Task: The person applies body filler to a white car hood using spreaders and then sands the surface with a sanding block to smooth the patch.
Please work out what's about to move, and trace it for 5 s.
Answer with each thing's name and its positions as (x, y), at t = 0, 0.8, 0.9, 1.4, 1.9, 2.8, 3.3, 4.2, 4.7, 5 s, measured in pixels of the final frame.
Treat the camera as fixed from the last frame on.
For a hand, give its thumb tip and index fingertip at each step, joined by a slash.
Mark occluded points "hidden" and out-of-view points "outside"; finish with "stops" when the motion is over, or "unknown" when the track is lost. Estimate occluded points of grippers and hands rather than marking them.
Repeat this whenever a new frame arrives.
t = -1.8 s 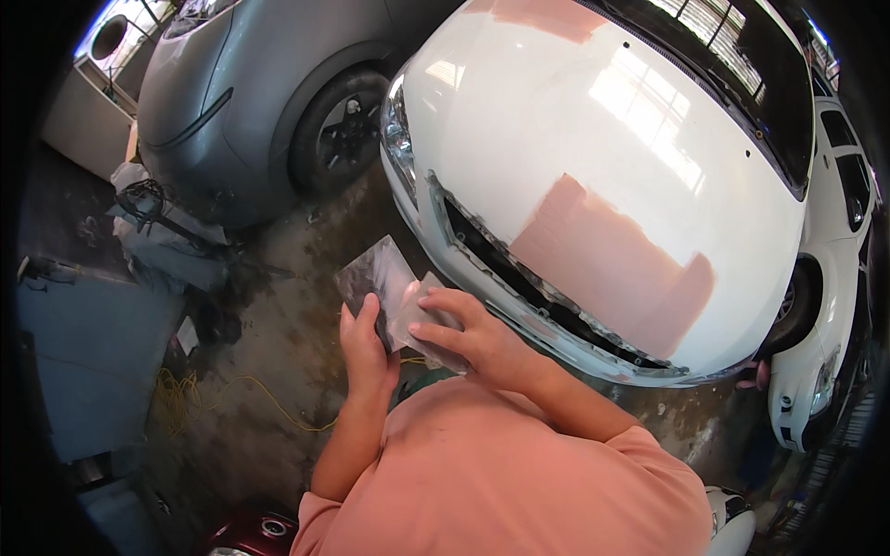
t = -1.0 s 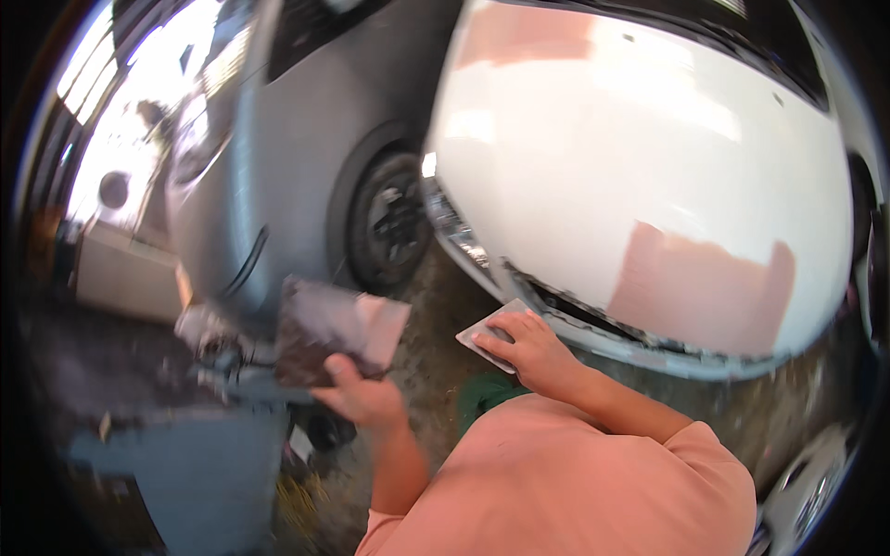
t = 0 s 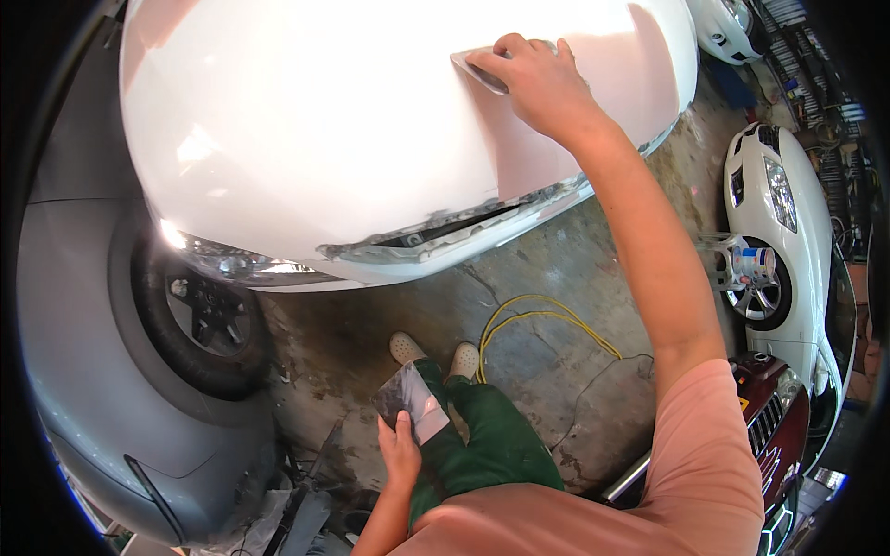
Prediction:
large dark metal plate with pink filler: (412, 403) (417, 408) (433, 388) (540, 342) (523, 319) (376, 380) (381, 383) (536, 410) (383, 343) (465, 270)
small gray filler spreader: (498, 67) (547, 268) (551, 304) (585, 390) (586, 353) (490, 65) (527, 200) (590, 434) (634, 392) (610, 358)
left hand: (401, 413)/(398, 401) (408, 417)/(399, 404) (416, 393)/(412, 376) (535, 340)/(531, 318) (513, 354)/(504, 313) (360, 394)/(358, 376) (366, 398)/(359, 376) (525, 411)/(524, 374) (342, 378)/(316, 293) (414, 330)/(347, 264)
right hand: (512, 71)/(478, 62) (544, 289)/(527, 266) (549, 327)/(536, 302) (570, 414)/(573, 393) (577, 386)/(561, 364) (511, 70)/(472, 61) (528, 222)/(501, 197) (569, 454)/(573, 443) (615, 413)/(628, 396) (607, 400)/(583, 397)

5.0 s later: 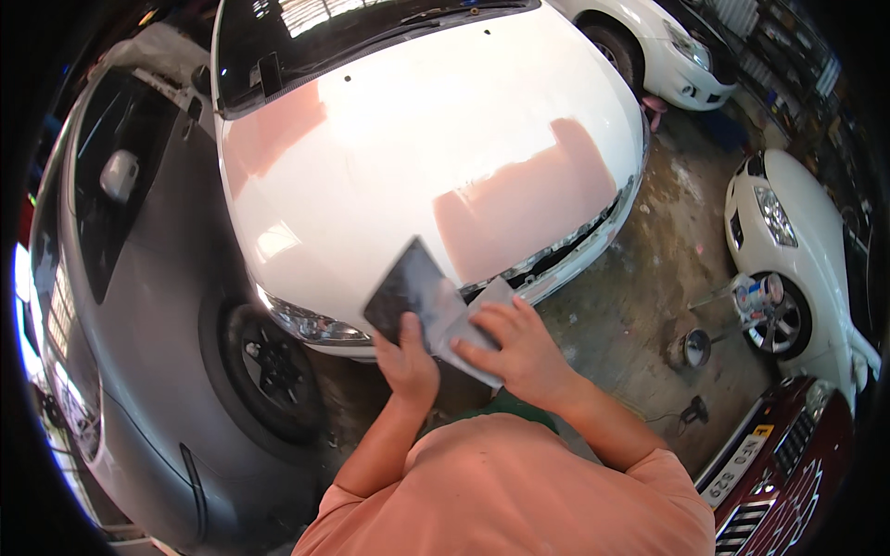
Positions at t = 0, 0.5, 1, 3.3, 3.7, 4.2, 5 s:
large dark metal plate with pink filler: (416, 296) (383, 383) (394, 391) (509, 310) (474, 295) (428, 317) (420, 368)
small gray filler spreader: (480, 331) (484, 190) (514, 240) (555, 333) (552, 287) (518, 202) (512, 204)
left hand: (395, 311)/(378, 295) (378, 398)/(357, 389) (388, 404)/(373, 394) (502, 310)/(499, 300) (470, 304)/(463, 290) (423, 337)/(400, 319) (412, 379)/(402, 368)
right hand: (493, 361)/(462, 342) (488, 198)/(467, 193) (515, 247)/(493, 241) (557, 360)/(540, 332) (562, 306)/(538, 291) (531, 205)/(507, 199) (527, 205)/(503, 202)

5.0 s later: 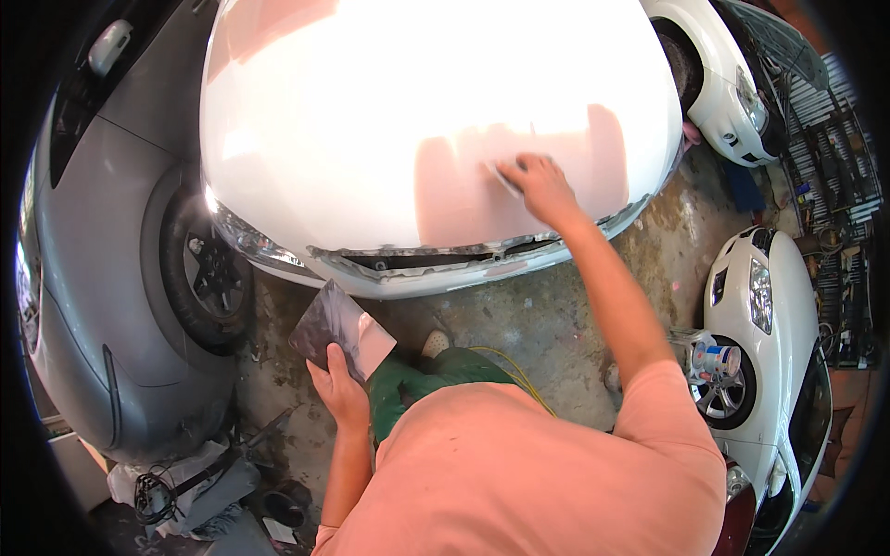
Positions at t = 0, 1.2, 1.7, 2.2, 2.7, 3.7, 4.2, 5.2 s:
large dark metal plate with pink filler: (342, 334) (454, 298) (476, 264) (420, 279) (358, 321) (371, 318) (399, 302) (491, 176)
small gray filler spreader: (510, 175) (527, 315) (573, 299) (541, 178) (525, 140) (517, 164) (535, 283) (530, 282)
left hand: (330, 346)/(323, 327) (433, 293)/(436, 282) (469, 274)/(466, 255) (401, 301)/(387, 269) (344, 336)/(335, 316) (355, 330)/(347, 310) (384, 308)/(382, 293) (478, 190)/(472, 168)
right hand: (527, 182)/(502, 168) (520, 336)/(516, 301) (565, 321)/(556, 292) (552, 187)/(531, 169) (541, 149)/(518, 137) (534, 164)/(511, 155) (540, 292)/(530, 271) (538, 296)/(524, 273)

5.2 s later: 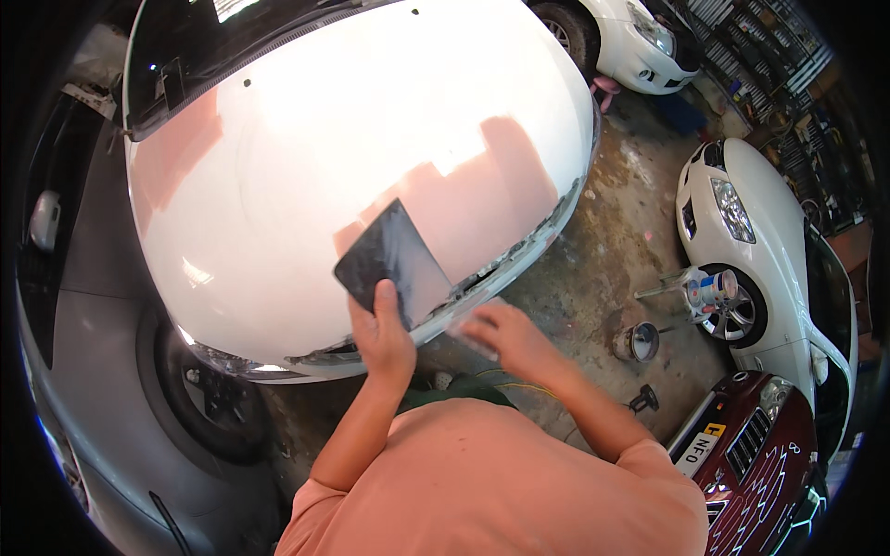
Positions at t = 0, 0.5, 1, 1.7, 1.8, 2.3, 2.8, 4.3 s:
large dark metal plate with pink filler: (394, 264) (327, 347) (367, 356) (387, 356) (389, 355) (461, 300) (485, 278) (392, 339)
small gray filler spreader: (477, 328) (453, 166) (489, 246) (477, 231) (491, 252) (526, 301) (551, 259) (481, 142)
left hand: (385, 285)/(376, 263) (316, 358)/(311, 342) (356, 368)/(348, 352) (377, 369)/(369, 353) (380, 367)/(371, 352) (445, 302)/(441, 292) (477, 281)/(465, 265) (379, 350)/(374, 337)
right hand: (490, 337)/(468, 323) (471, 165)/(446, 161) (498, 242)/(477, 235) (490, 230)/(468, 223) (501, 256)/(480, 245) (531, 319)/(512, 294) (561, 276)/(539, 258) (496, 145)/(475, 141)

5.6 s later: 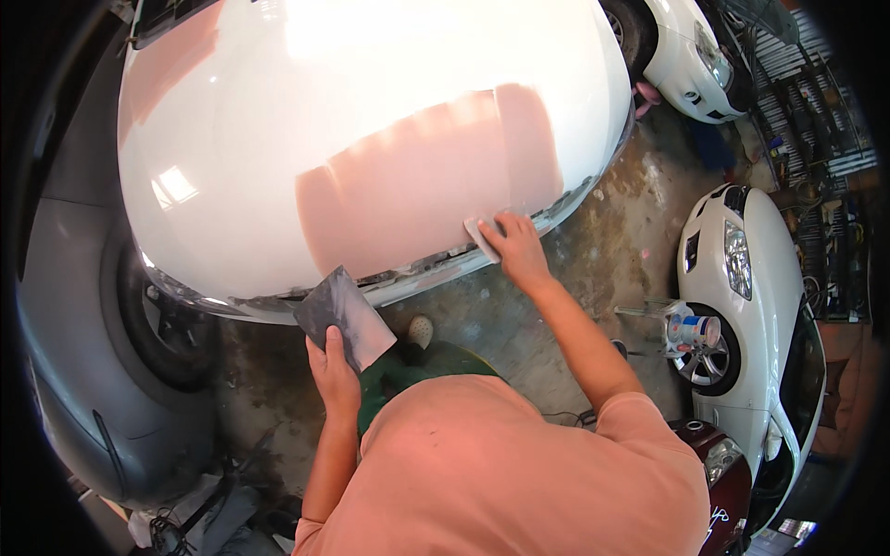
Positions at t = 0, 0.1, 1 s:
large dark metal plate with pink filler: (345, 320) (345, 322) (381, 404)
small gray filler spreader: (488, 235) (492, 256) (480, 404)
left hand: (329, 329)/(328, 312) (327, 332)/(327, 314) (367, 402)/(374, 380)
right hand: (503, 242)/(484, 224) (504, 267)/(486, 249) (482, 414)/(467, 399)

